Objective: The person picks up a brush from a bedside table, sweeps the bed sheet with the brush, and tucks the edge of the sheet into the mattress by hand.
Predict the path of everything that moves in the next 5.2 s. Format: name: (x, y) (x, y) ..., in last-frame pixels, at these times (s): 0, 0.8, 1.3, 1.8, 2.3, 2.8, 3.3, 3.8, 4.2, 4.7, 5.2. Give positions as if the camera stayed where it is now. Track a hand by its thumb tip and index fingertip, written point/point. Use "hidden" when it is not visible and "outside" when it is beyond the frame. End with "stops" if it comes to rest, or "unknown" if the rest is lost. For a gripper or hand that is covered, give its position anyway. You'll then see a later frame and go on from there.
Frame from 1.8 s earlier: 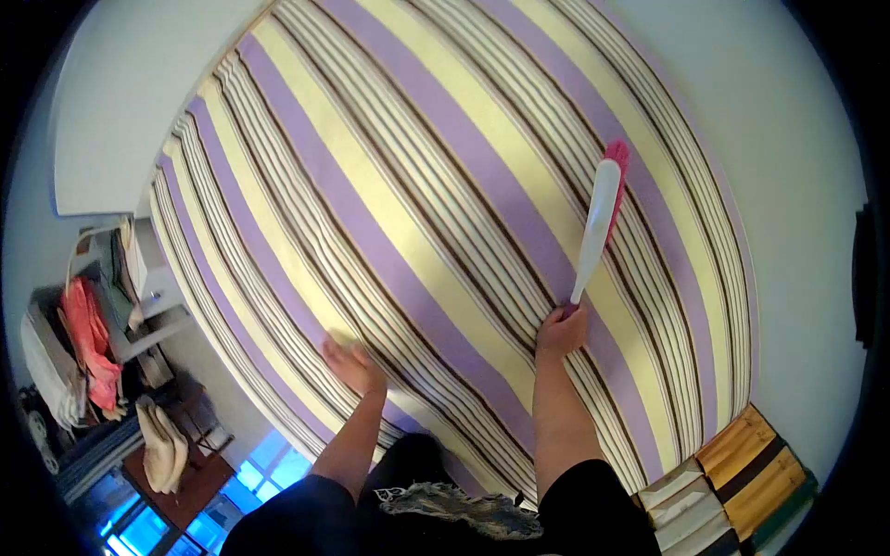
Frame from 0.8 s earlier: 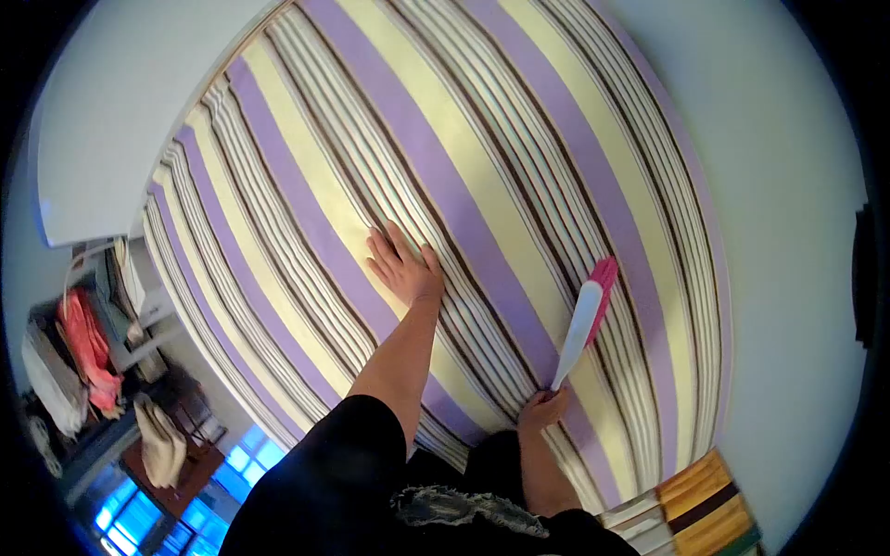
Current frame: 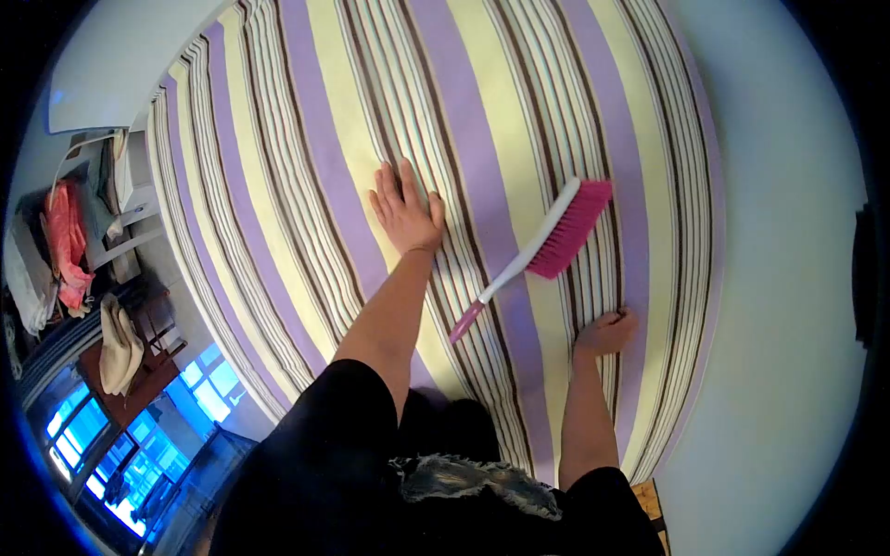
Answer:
pink and white bed brush: (537, 249) (538, 261) (641, 269) (582, 206) (269, 262) (351, 224) (381, 220) (241, 298) (372, 216) (447, 89) (351, 95)

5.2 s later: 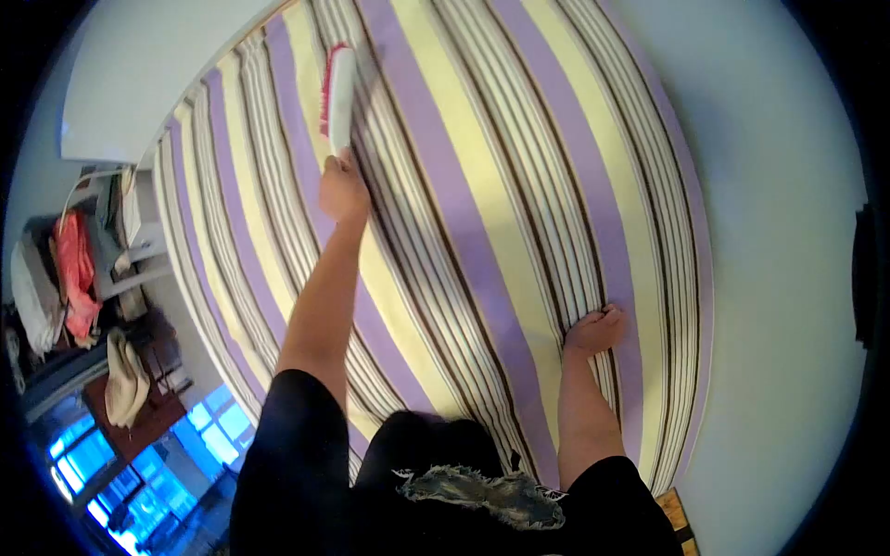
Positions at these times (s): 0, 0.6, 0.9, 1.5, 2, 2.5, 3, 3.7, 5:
pink and white bed brush: (339, 129) (377, 123) (380, 126) (382, 136) (382, 140) (375, 107) (403, 14) outside (186, 267)
left hand: (349, 153)/(345, 171) (378, 156)/(368, 161) (382, 157)/(369, 160) (382, 165)/(368, 162) (381, 164)/(364, 158) (386, 132)/(379, 136) (396, 36)/(403, 43) outside (210, 253)/(212, 265)
right hand: (606, 313)/(608, 311) (602, 316)/(606, 312) (602, 175)/(612, 187) (568, 102)/(579, 107) (567, 102)/(584, 110) (571, 104)/(583, 108) (567, 104)/(583, 109) stops

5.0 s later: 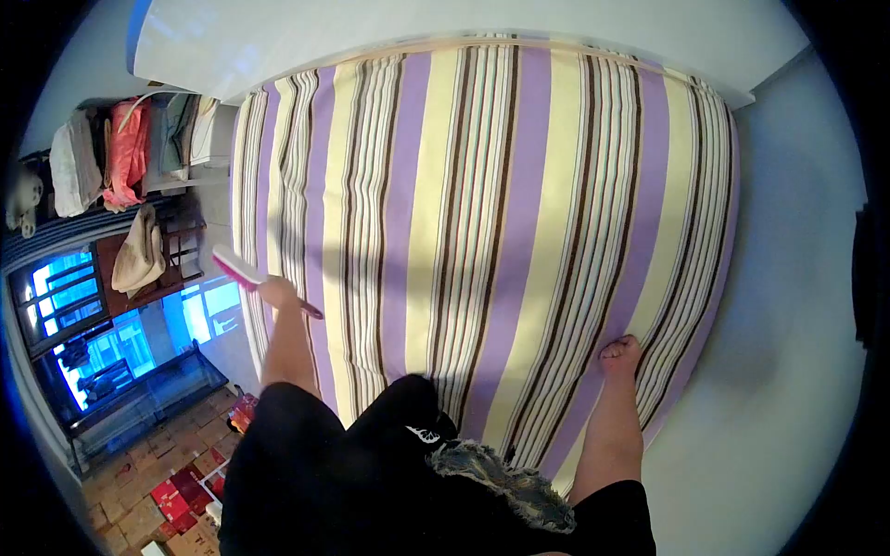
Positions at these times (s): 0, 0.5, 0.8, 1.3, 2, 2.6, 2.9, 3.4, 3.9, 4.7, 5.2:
pink and white bed brush: (253, 278) (356, 237) (359, 230) (362, 231) (362, 241) (288, 292) (220, 336) (264, 347) (307, 296) (238, 284) (217, 360)
left hand: (279, 275)/(278, 283) (369, 261)/(366, 264) (369, 256)/(365, 258) (370, 255)/(367, 257) (370, 263)/(366, 263) (290, 310)/(295, 302) (230, 337)/(238, 345) (261, 362)/(267, 365) (302, 311)/(308, 310) (242, 295)/(245, 296) (227, 352)/(234, 359)
right hand: (624, 336)/(629, 351) (626, 333)/(630, 350) (628, 330)/(631, 346) (635, 325)/(637, 341) (381, 346)/(380, 351) (382, 353)/(382, 358) (377, 355)/(377, 360) (376, 356)/(377, 361) (376, 356)/(376, 361) (385, 356)/(384, 361) (388, 357)/(387, 363)

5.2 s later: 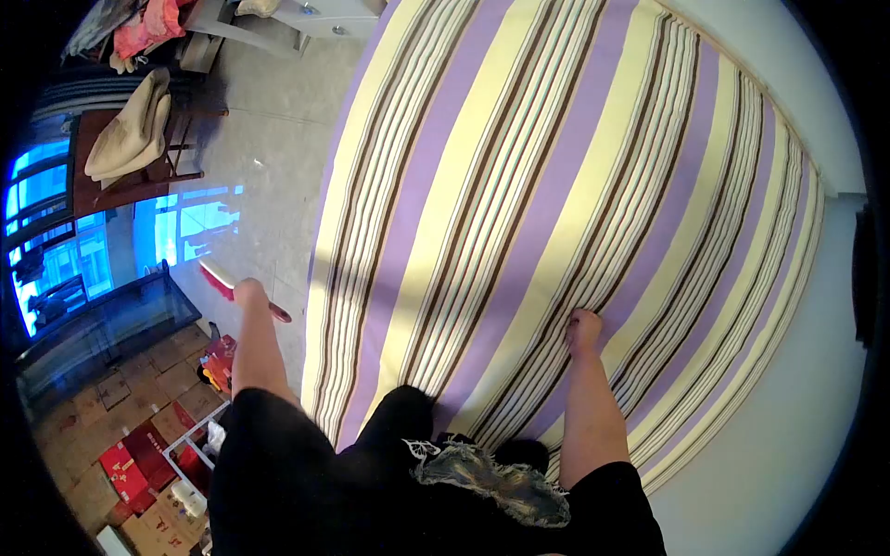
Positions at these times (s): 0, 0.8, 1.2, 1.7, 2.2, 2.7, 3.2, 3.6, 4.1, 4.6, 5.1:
pink and white bed brush: (229, 288) (404, 136) (402, 139) (403, 139) (401, 128) (667, 16) outside (681, 52) outside (330, 63) (533, 63)
left hand: (250, 278)/(258, 289) (405, 168)/(398, 171) (404, 167)/(395, 164) (404, 167)/(394, 163) (403, 150)/(392, 155) (652, 20)/(649, 13) (387, 6)/(382, 10) (665, 52)/(664, 57) outside (332, 74)/(329, 79) (518, 82)/(508, 90)
right hand: (575, 314)/(578, 321) (581, 317)/(587, 323) (578, 316)/(586, 322) (592, 119)/(603, 128) stops

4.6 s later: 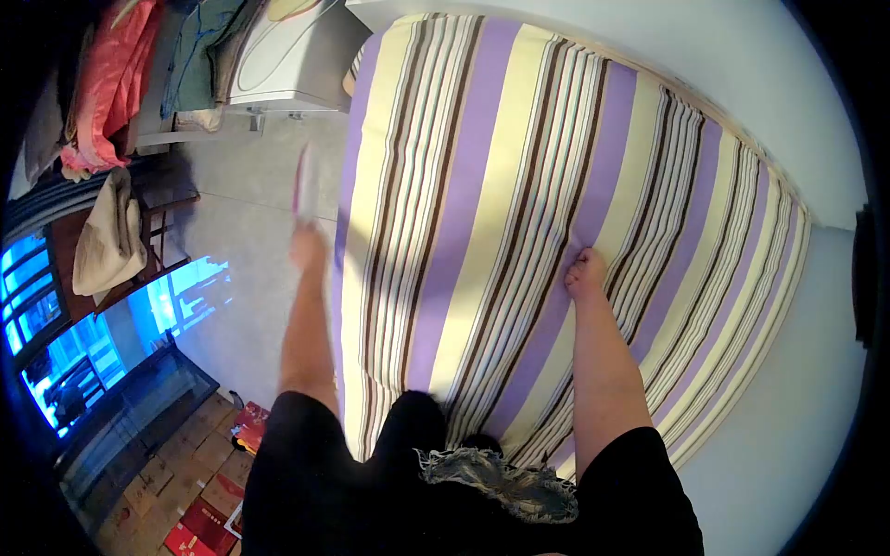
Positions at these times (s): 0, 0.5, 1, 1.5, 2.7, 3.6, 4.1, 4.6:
pink and white bed brush: (303, 206) (527, 231) (328, 183) (271, 279) (396, 230) (401, 234) (432, 262) (506, 340)
left hand: (310, 223)/(307, 222) (513, 264)/(501, 264) (330, 218)/(322, 211) (300, 295)/(284, 295) (399, 257)/(391, 259) (405, 263)/(397, 265) (442, 288)/(435, 283) (484, 361)/(480, 354)
right hand: (581, 251)/(591, 263) (581, 252)/(589, 261) (581, 252)/(589, 260) (583, 252)/(589, 259) (586, 249)/(590, 259) (560, 387)/(565, 396) stops

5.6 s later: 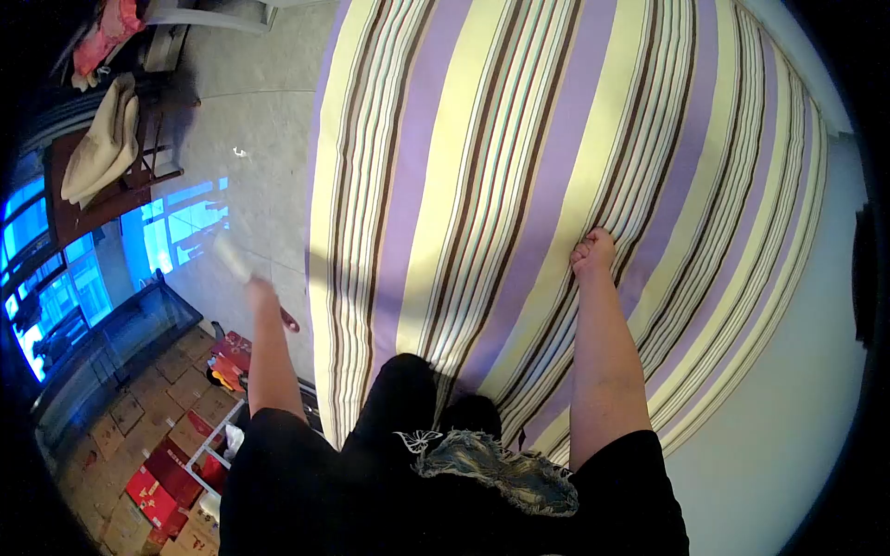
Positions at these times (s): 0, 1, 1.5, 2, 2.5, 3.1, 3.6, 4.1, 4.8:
pink and white bed brush: (242, 271) (330, 145) (330, 152) (330, 153) (332, 146) (331, 152) (335, 157) (339, 155) (339, 150)
left hand: (254, 272)/(259, 272) (342, 171)/(333, 176) (344, 175)/(334, 177) (344, 177)/(335, 181) (351, 175)/(340, 177) (356, 178)/(347, 181) (382, 182)/(372, 180) stops
right hand: (590, 232)/(599, 244) (599, 228)/(606, 240) (599, 233)/(601, 243) (602, 232)/(611, 246) (599, 241)/(589, 250) (442, 324)/(443, 333) (445, 327)/(446, 326) (442, 331)/(445, 332) (442, 335)/(445, 333)

